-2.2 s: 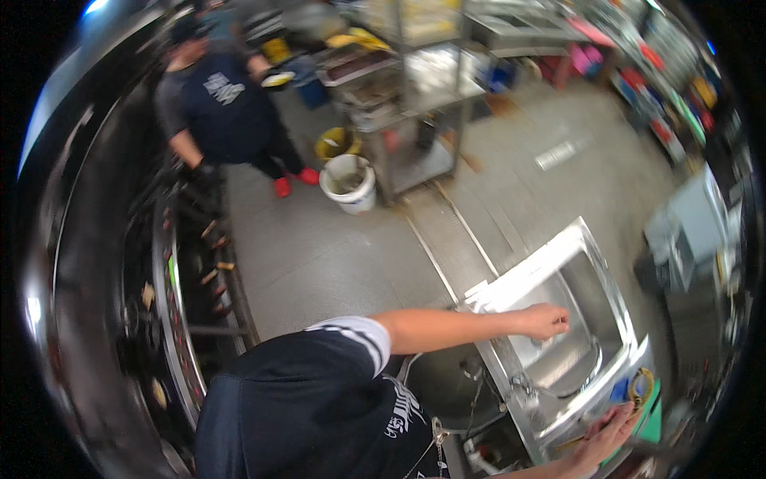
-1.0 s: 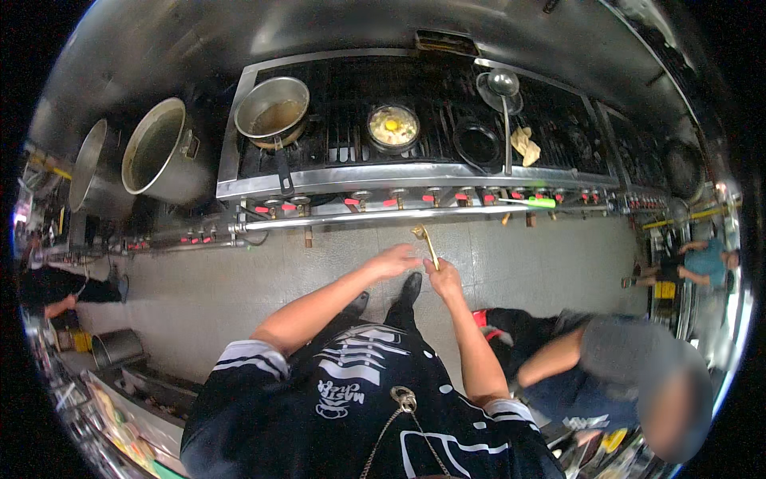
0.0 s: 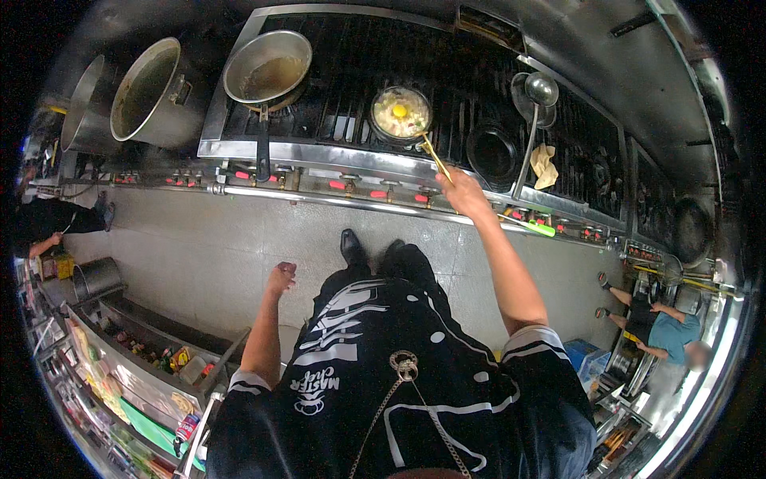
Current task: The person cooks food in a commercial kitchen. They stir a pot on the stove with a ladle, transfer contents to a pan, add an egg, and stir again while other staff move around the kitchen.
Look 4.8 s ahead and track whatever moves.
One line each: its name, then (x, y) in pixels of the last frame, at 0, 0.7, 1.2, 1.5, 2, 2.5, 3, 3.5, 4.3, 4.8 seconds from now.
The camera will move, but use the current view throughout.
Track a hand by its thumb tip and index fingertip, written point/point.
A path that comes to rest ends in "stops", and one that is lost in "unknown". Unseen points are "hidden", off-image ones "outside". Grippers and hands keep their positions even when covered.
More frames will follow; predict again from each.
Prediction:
brass pot-gripper tongs: (437, 160) (420, 163) (437, 139) (441, 122) (421, 140) (415, 145) (416, 146) (415, 146) (430, 135) (447, 149)
small black pot of egg soup: (401, 115) (400, 116) (413, 94) (421, 80) (411, 98) stops
left hand: (294, 265)/(294, 267) (295, 275)/(295, 280) (306, 274)/(304, 278) (342, 232)/(336, 229) (375, 214)/(368, 208) (371, 223)/(364, 218) (368, 204)/(360, 196) (369, 207)/(361, 194) (364, 208)/(363, 202) (381, 208)/(376, 206)
right hand: (439, 178)/(440, 167) (416, 171)/(421, 181) (434, 145)/(440, 159) (436, 130)/(445, 152) (414, 148)/(421, 166) (409, 152)/(414, 172) (410, 155)/(413, 172) (409, 159)/(409, 164) (427, 144)/(423, 150) (442, 167)/(438, 164)

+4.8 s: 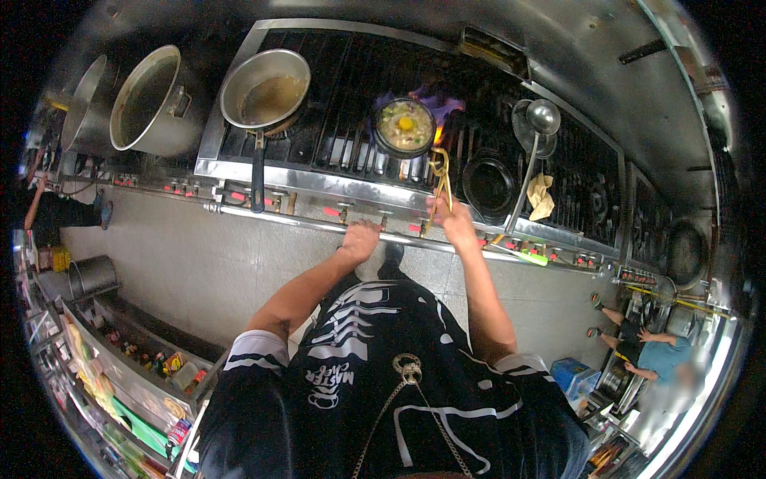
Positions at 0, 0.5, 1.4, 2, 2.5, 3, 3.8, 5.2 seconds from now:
brass pot-gripper tongs: (443, 181) (439, 194) (436, 182) (437, 183) (441, 166) (433, 167) (422, 168) (420, 168)
right hand: (437, 200)/(433, 195) (438, 209)/(430, 211) (433, 198)/(428, 200) (432, 199)/(428, 201) (447, 179)/(452, 181) (433, 177)/(441, 185) (417, 175)/(420, 190) (415, 175)/(417, 187)

